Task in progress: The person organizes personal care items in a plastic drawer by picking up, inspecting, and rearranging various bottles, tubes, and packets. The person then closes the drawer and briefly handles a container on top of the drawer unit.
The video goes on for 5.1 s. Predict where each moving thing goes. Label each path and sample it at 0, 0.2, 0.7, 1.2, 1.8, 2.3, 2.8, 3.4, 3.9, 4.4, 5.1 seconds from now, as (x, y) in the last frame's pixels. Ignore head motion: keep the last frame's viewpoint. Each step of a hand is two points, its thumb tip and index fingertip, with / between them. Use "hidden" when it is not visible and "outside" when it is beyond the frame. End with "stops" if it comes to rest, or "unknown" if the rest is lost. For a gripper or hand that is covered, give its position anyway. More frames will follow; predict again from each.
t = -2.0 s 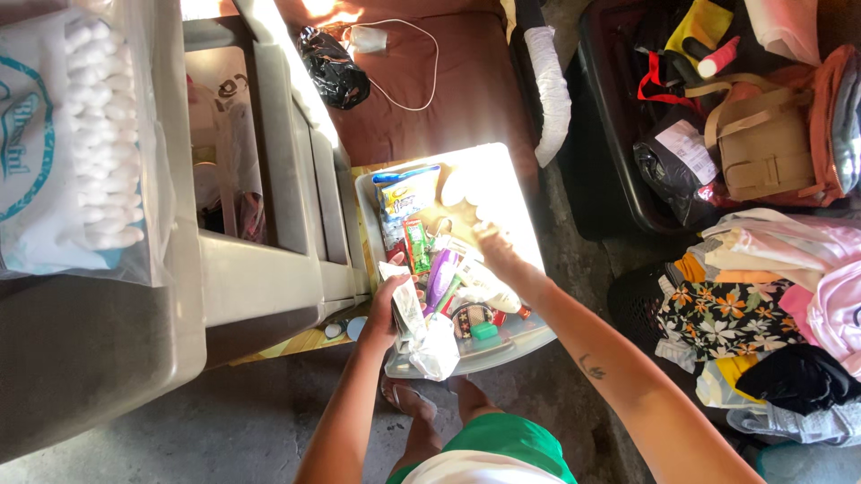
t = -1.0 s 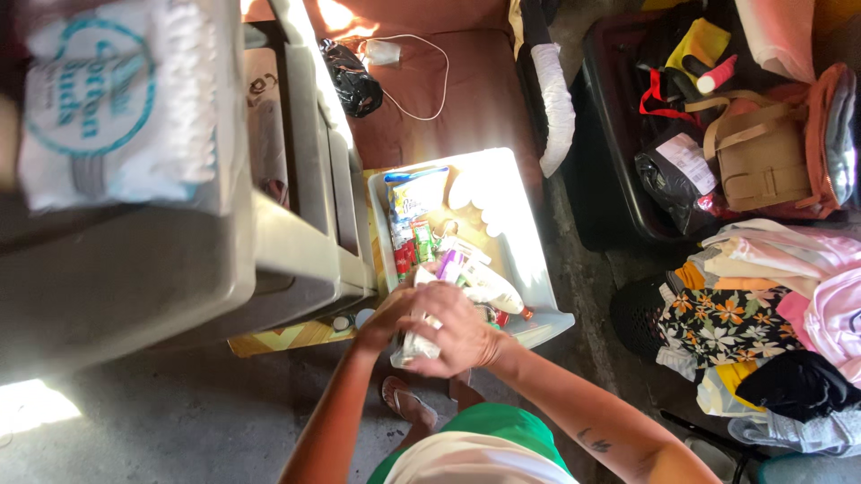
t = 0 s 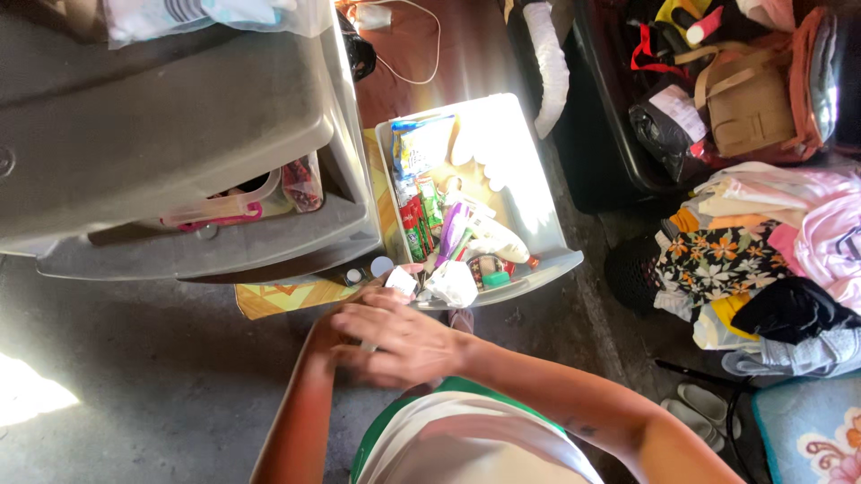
stack of white sachets: (398, 285) (386, 311) (402, 290) (408, 280) (414, 274) (415, 280) (422, 267) (427, 231) (418, 244) stops
purple tube: (452, 234) (452, 234) (452, 234) (456, 216) (478, 160) (468, 152) stops
left hand: (385, 305)/(410, 274) (410, 292)/(426, 265) (421, 274)/(430, 244) (425, 262)/(431, 232) (431, 257)/(435, 224) (431, 261)/(435, 230) (437, 249)/(437, 221) (440, 221)/(429, 198) (429, 220)/(419, 200) (434, 227)/(426, 207) (430, 230)/(424, 207)
right hand: (363, 379)/(339, 354) (429, 324)/(422, 304) (452, 258)/(441, 250) (453, 258)/(444, 255) (473, 167)/(468, 169) (478, 162)/(469, 157) (469, 193)/(465, 191) (449, 212)/(443, 202) (470, 216)/(469, 206) (475, 161)/(476, 156) (492, 208)/(487, 204)

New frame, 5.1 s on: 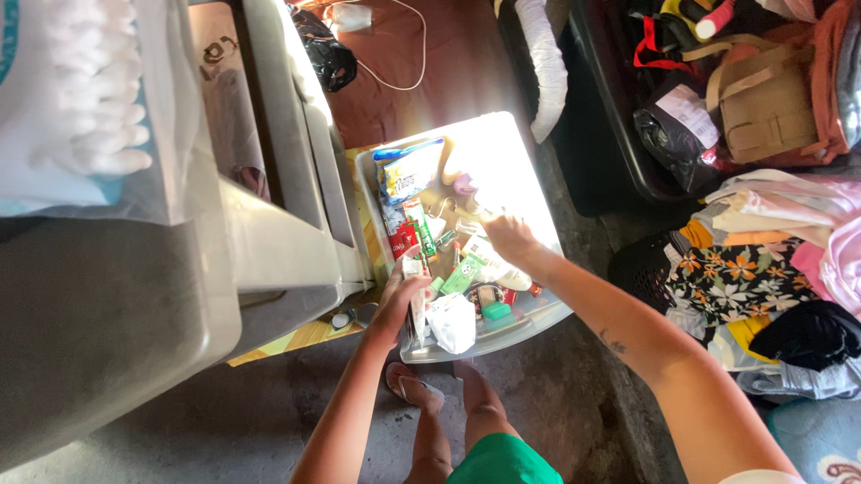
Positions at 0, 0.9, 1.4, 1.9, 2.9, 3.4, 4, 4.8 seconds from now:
stack of white sachets: (416, 298) (412, 302) (412, 299) (409, 293) (400, 289) stops
white plastic pack with blue logo: (451, 323) (451, 323) (451, 323) (451, 323) (453, 273) (502, 249) stops
white lotion bottle: (498, 266) (475, 257) (449, 200) (443, 184) stops
red-bordered white sachet: hidden (485, 282) (485, 282) (485, 282) (485, 282) (485, 282) (474, 267) (477, 266)
left hand: (424, 279)/(418, 248) (416, 283)/(412, 250) (416, 276)/(410, 243) (414, 270)/(409, 237) (405, 267)/(397, 238) (406, 265)/(399, 235) (402, 267)/(396, 236) (394, 263)/(396, 231)
right hand: (494, 231)/(488, 226) (493, 267)/(493, 251) (465, 206)/(459, 189) (471, 179)/(443, 177) (468, 277)/(456, 270) (520, 273)/(514, 270) (482, 280)/(483, 269) (482, 248)/(478, 250)

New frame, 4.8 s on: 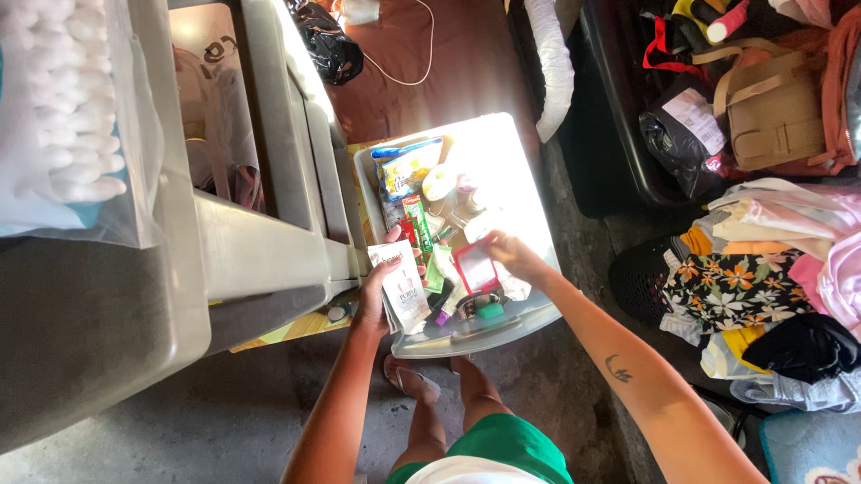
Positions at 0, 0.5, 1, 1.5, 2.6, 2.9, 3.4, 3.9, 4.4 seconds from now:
stack of white sachets: (401, 286) (430, 304) (440, 320) (420, 322) (428, 342) (429, 355) (415, 353) (405, 348) (412, 348)
red-bordered white sachet: (475, 268) (445, 260) (453, 303) (478, 293) (478, 339) (434, 377) (422, 370) (429, 369) (420, 280)
red toothpaste sachet: hidden (448, 317) (463, 353) hidden (395, 348) (415, 342) (399, 332) (405, 325) (406, 249)
left hand: (394, 262)/(398, 230) (424, 261)/(439, 241) (440, 275)/(460, 266) (425, 307)/(413, 266) (429, 295)/(453, 286) (439, 301)/(453, 278) (418, 308)/(435, 287) (412, 318)/(415, 282) (406, 326)/(408, 288)
right hand: (484, 249)/(480, 251) (463, 236)/(458, 235) (470, 262)/(467, 259) (495, 268)/(486, 265) (504, 278)/(499, 271) (455, 300)/(456, 295) (444, 315)/(448, 310) (455, 320)/(450, 308) (431, 258)/(432, 256)

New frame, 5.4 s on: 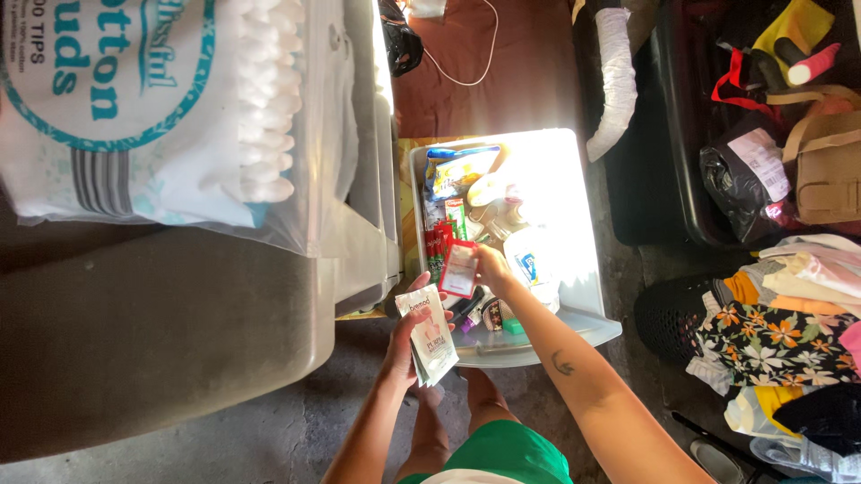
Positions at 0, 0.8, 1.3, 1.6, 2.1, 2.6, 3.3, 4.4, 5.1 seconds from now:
stack of white sachets: (429, 335) (434, 316) (431, 307) (427, 310) stops
red-bordered white sachet: (459, 268) (464, 258) hidden hidden hidden hidden hidden (473, 234) (461, 235)
left hand: (426, 311)/(427, 274) (431, 291)/(431, 257) (427, 284)/(429, 249) (423, 288)/(425, 253) (424, 292)/(429, 257) (424, 291)/(428, 256) (430, 288)/(432, 255) (427, 301)/(431, 263) (427, 296)/(431, 258)
right hand: (474, 253)/(465, 252) (464, 239)/(472, 239) (456, 260)/(460, 255) (442, 270)/(452, 258) (450, 257)/(454, 252) (442, 274)/(454, 254) (439, 249)/(454, 231) (484, 211)/(487, 209) (469, 226)/(473, 215)

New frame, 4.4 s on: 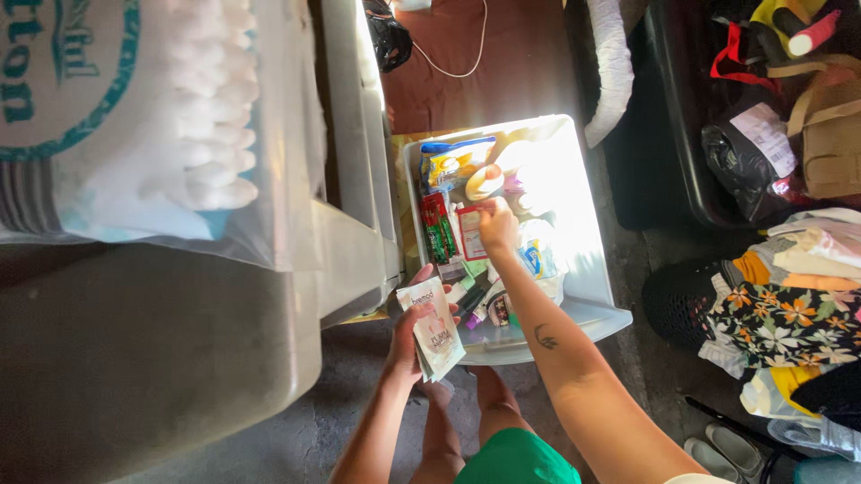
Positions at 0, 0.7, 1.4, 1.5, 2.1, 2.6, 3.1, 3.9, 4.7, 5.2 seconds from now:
stack of white sachets: (432, 328) (431, 321) (442, 332) (441, 349) (416, 393) (420, 401) (418, 393) (426, 373) (417, 367) (424, 380)
white plastic pack with blue logo: (540, 261) (540, 261) (540, 261) (540, 261) (526, 260) (521, 264) (498, 266) (457, 298) (457, 298) (477, 303)
red-bordered white sachet: (472, 233) (460, 234) (473, 284) (450, 312) (406, 369) (410, 377) (407, 371) (413, 352) (412, 345) (431, 364)
left hand: (427, 307)/(430, 267) (427, 301)/(429, 261) (432, 303)/(444, 274) (434, 305)/(451, 283) (399, 375)/(415, 301) (402, 381)/(421, 307) (398, 372)/(418, 301) (406, 356)/(421, 286) (408, 348)/(426, 298) (428, 365)/(456, 327)
right hand: (481, 209)/(484, 206) (467, 224)/(471, 213) (484, 269)/(480, 260) (461, 293)/(459, 281) (514, 281)/(534, 241) (514, 289)/(534, 254) (495, 285)/(505, 254) (481, 284)/(479, 273) (454, 318)/(454, 312) (490, 298)/(492, 296)

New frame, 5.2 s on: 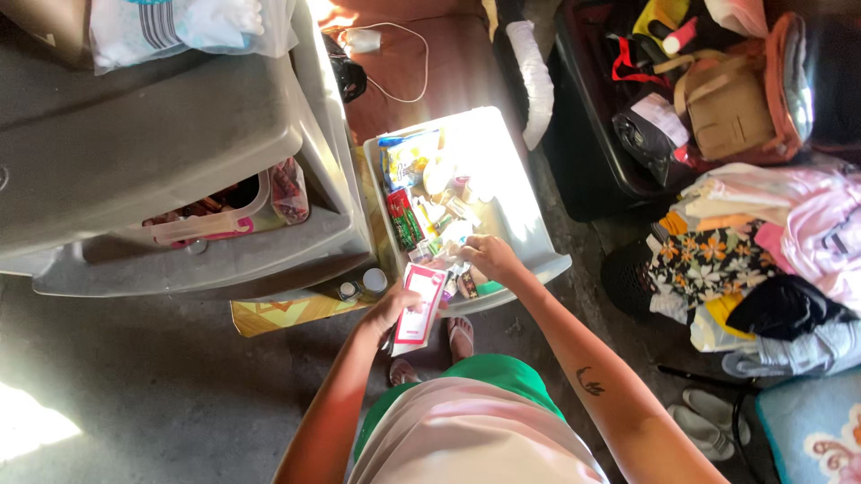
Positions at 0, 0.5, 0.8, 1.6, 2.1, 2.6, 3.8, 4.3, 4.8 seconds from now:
stack of white sachets: (414, 320) (413, 319) (414, 321) (402, 322) (399, 324) (400, 322) (422, 285) (414, 289) (411, 290)
white plastic pack with blue logo: (449, 246) (449, 244) (457, 246) (422, 256) stops
red-bordered white sachet: (418, 305) (416, 300) (419, 302) (405, 306) (402, 307) (399, 305) (420, 269) (412, 275) (409, 277)
left hand: (415, 303)/(436, 274) (414, 295)/(435, 265) (416, 299)/(440, 270) (402, 302)/(423, 261) (400, 302)/(415, 262) (397, 307)/(405, 255) (420, 265)/(420, 225) (413, 268)/(410, 230) (408, 271)/(417, 246)
right hand: (462, 249)/(465, 251) (471, 256)/(465, 246) (453, 257)/(459, 247) (484, 276)/(477, 254) (461, 286)/(457, 263) (467, 287)/(467, 282) (476, 239)/(465, 222) (472, 232)/(463, 224) (472, 217)/(469, 218)

